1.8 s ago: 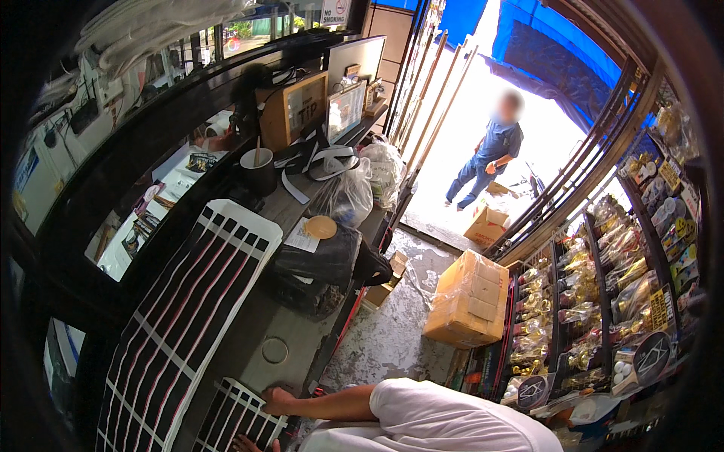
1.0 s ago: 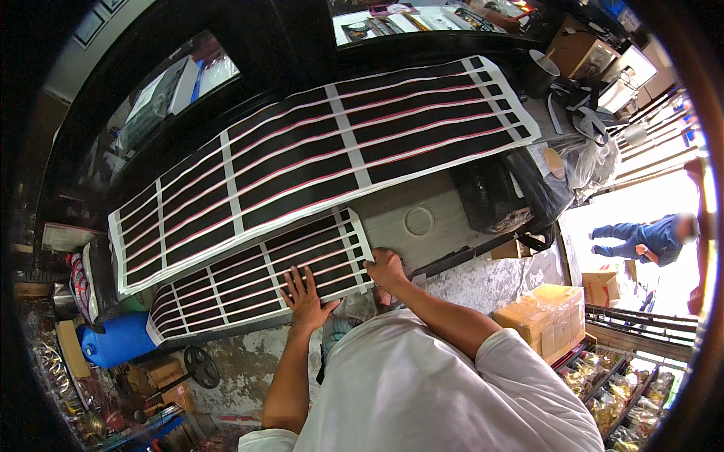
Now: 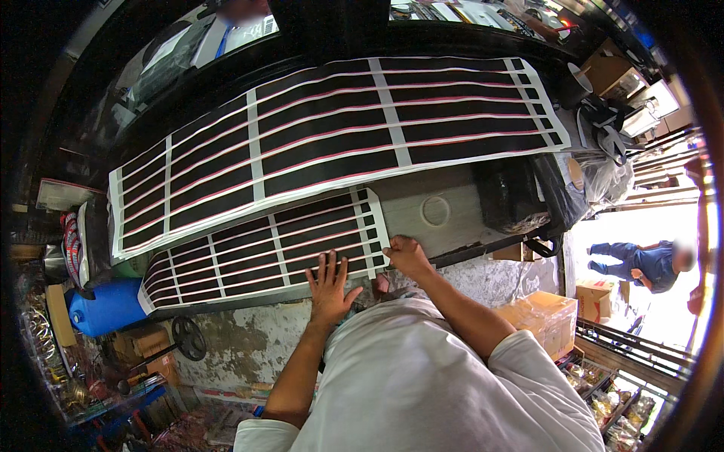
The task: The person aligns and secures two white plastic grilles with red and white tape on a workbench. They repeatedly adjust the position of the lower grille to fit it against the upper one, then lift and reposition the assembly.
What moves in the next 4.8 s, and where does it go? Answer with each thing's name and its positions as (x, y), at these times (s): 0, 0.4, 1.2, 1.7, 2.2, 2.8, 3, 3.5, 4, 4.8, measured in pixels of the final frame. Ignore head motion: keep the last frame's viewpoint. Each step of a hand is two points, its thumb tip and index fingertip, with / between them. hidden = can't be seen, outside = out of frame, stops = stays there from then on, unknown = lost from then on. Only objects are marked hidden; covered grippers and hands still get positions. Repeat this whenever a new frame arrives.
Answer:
left hand: (360, 287)/(342, 257) (371, 271)/(357, 244) (369, 266)/(368, 257) (368, 267)/(366, 257) (356, 273)/(341, 252) (340, 236)/(318, 213) (360, 232)/(339, 208) (362, 229)/(348, 205) (356, 230)/(346, 207) (333, 233)/(318, 212)
right hand: (382, 249)/(386, 251) (381, 250)/(388, 257) (379, 240)/(381, 249) (352, 202)/(365, 195) (385, 214)/(393, 199) (392, 235)/(395, 211) (390, 222)/(392, 206) (381, 214)/(385, 196) (356, 234)/(356, 208) (365, 232)/(369, 204)

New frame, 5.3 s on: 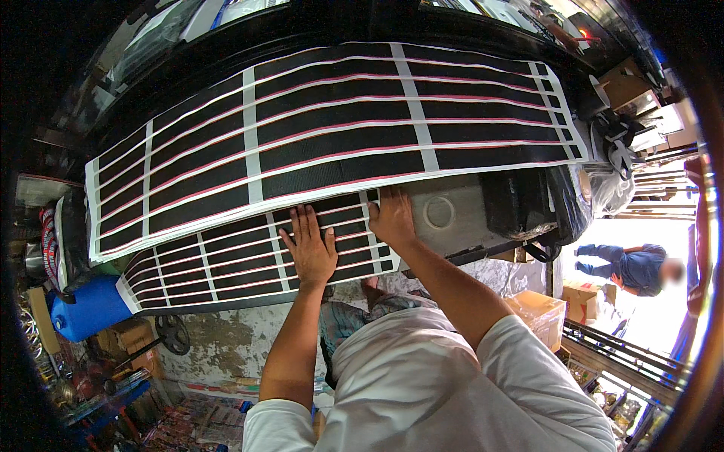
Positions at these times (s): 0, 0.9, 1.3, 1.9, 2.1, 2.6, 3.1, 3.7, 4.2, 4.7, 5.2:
black sheet with red and white stripes: (256, 253) (260, 257) (263, 253) (262, 254) (270, 244) (270, 232) (332, 240) (325, 182) (331, 118) (323, 125) (307, 133)
left hand: (329, 229)/(310, 207) (331, 229)/(312, 208) (335, 227)/(316, 206) (216, 325)/(200, 327) (160, 305)/(143, 309) (140, 275)/(133, 275) (122, 301)/(122, 295) (36, 247)/(42, 233) (87, 179)/(92, 176) (95, 186)/(100, 189) (99, 219)/(92, 214)
right hand: (371, 207)/(382, 184) (366, 201)/(369, 182) (363, 196)/(369, 179) (386, 239)/(391, 232) (391, 236)/(396, 231) (380, 245)/(393, 241) (504, 318)/(514, 316) (672, 266)/(666, 266) (564, 106)/(571, 117) (556, 118)/(568, 118) (427, 224)/(470, 204)

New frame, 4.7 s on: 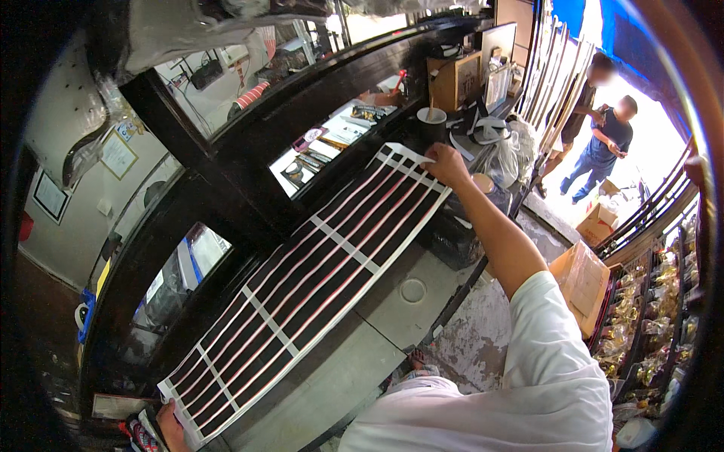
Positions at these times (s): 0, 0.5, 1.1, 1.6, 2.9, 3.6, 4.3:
black sheet with red and white stripes: (303, 288) (297, 300) (291, 272) stops
roll of white tape: (412, 290) (409, 293) (372, 350) outside (243, 448) stops
left hand: (168, 402)/(172, 403) (186, 422)/(176, 421) (288, 437)/(277, 424) outside (252, 447)/(246, 440) outside outside
right hand: (420, 166)/(428, 155) (405, 305)/(420, 270) (365, 371)/(375, 323) outside/(293, 442) (408, 427)/(413, 412) (425, 416)/(424, 408) (462, 414)/(459, 411)

